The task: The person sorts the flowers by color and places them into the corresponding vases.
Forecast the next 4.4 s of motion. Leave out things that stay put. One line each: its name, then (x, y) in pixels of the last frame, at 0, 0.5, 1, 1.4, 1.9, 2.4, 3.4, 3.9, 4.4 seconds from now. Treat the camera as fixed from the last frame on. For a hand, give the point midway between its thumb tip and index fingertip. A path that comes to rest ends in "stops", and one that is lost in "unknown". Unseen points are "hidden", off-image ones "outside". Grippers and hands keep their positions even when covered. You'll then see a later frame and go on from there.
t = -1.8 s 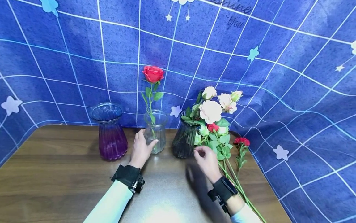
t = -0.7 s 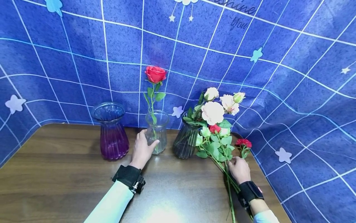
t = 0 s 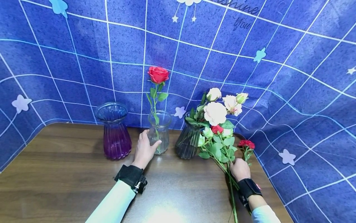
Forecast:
red rose with leafy stem: (226, 153) (227, 153) (238, 146) (250, 135) (267, 127) (274, 114) (215, 65) (198, 62) (190, 65)
right hand: (230, 166) (230, 165) (238, 155) (248, 145) (261, 136) (262, 124) (204, 76) (189, 73) (183, 76)

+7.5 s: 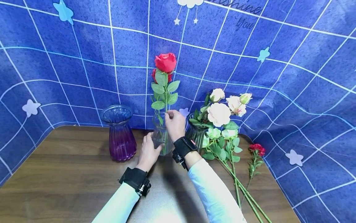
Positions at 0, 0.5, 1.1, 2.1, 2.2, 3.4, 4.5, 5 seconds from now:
red carnation: (253, 169) (253, 169) (253, 169) (253, 169) (253, 169) (254, 173) (264, 157) (265, 152)
right hand: (163, 112) (166, 114) (176, 136) (243, 162) (248, 167) (249, 179) (257, 161) (256, 149)

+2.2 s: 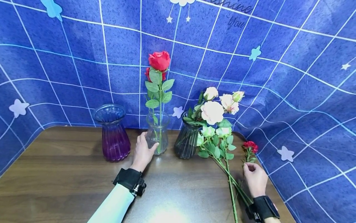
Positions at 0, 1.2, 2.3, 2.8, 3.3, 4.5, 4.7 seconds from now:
red carnation: (248, 159) (246, 169) (257, 153) (255, 141) (239, 122) (190, 76) (189, 68)
right hand: (242, 164) (243, 176) (250, 158) (248, 146) (229, 130) (182, 87) (180, 80)

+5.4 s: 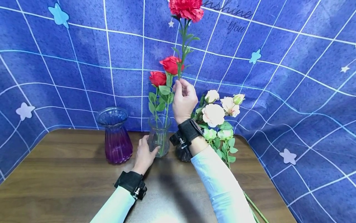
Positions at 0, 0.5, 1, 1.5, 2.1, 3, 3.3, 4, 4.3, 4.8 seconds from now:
red carnation: (180, 69) (173, 89) (170, 103) (169, 108) (169, 112) (181, 111) stops
left hand: (150, 142) (150, 141) (150, 141) (150, 142) (150, 142) (150, 141) (150, 142) (150, 141) (148, 141) (132, 141)
right hand: (174, 80) (169, 93) (166, 109) (164, 114) (164, 116) (170, 126) (174, 133) (213, 151) (221, 162) (222, 169)

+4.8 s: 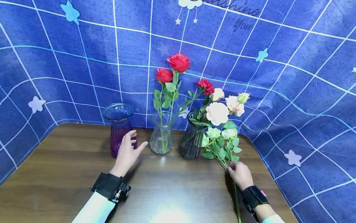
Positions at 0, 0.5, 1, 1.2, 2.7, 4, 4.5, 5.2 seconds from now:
white-green rose: (221, 162) (222, 162) (221, 163) (221, 162) (272, 112) (167, 32) (137, 38) (125, 68)
left hand: (137, 137) (113, 135) stops
right hand: (225, 167) (225, 171) (226, 173) (226, 172) (260, 123) (160, 39) (130, 52) (120, 78)

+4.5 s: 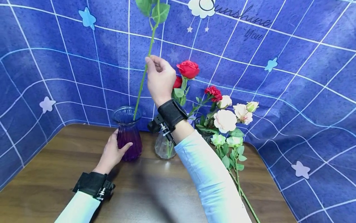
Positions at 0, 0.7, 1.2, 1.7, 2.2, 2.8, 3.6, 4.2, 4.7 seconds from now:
white-green rose: (151, 45) (138, 72) (139, 88) (141, 97) (141, 100) (140, 103) stops
right hand: (144, 57) (132, 82) (133, 98) (133, 110) (134, 110) (148, 119) (206, 149) (237, 171) (234, 175)

